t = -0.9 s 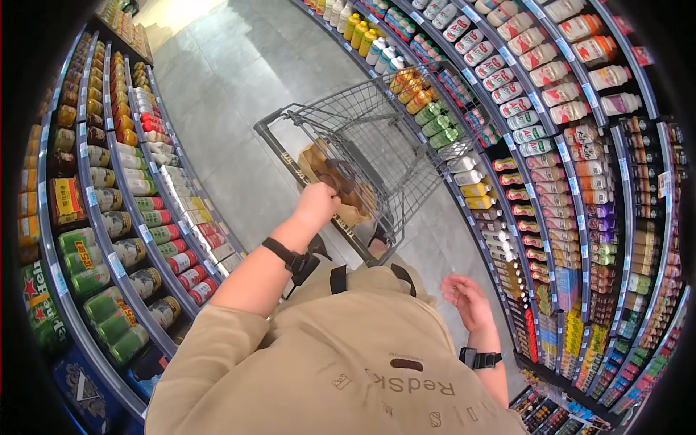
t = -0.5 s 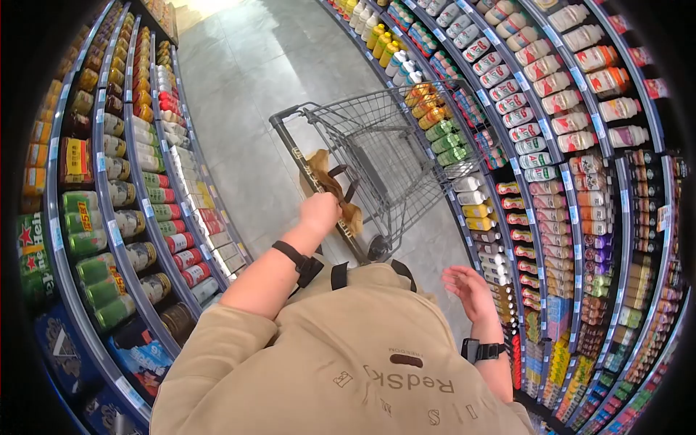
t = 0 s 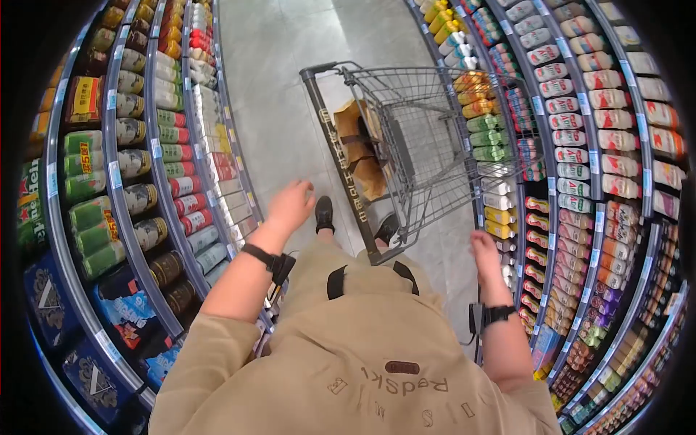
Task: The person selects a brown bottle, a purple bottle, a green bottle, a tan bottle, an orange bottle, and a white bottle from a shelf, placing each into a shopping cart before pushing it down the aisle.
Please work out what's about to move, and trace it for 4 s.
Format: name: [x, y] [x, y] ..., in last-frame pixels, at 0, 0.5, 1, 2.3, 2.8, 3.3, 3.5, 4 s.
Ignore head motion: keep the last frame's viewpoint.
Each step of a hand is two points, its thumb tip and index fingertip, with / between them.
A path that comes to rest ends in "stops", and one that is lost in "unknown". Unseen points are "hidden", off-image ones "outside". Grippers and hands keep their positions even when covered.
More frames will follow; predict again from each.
brown paper bag: [360, 149] [332, 147] [325, 151] [361, 151] stops
left hand: [313, 197]/[310, 190] [342, 168]/[349, 151] [303, 183]/[312, 177] [363, 171]/[367, 164] [354, 157]/[359, 140] [295, 176]/[301, 164] [294, 176]/[303, 164] [297, 208]/[306, 192]
right hand: [472, 240]/[470, 233] [452, 197]/[470, 193] [456, 198]/[466, 195] [373, 178]/[375, 182] [398, 162]/[395, 159] [399, 345]/[395, 344] [383, 372]/[381, 366] [401, 342]/[404, 339]

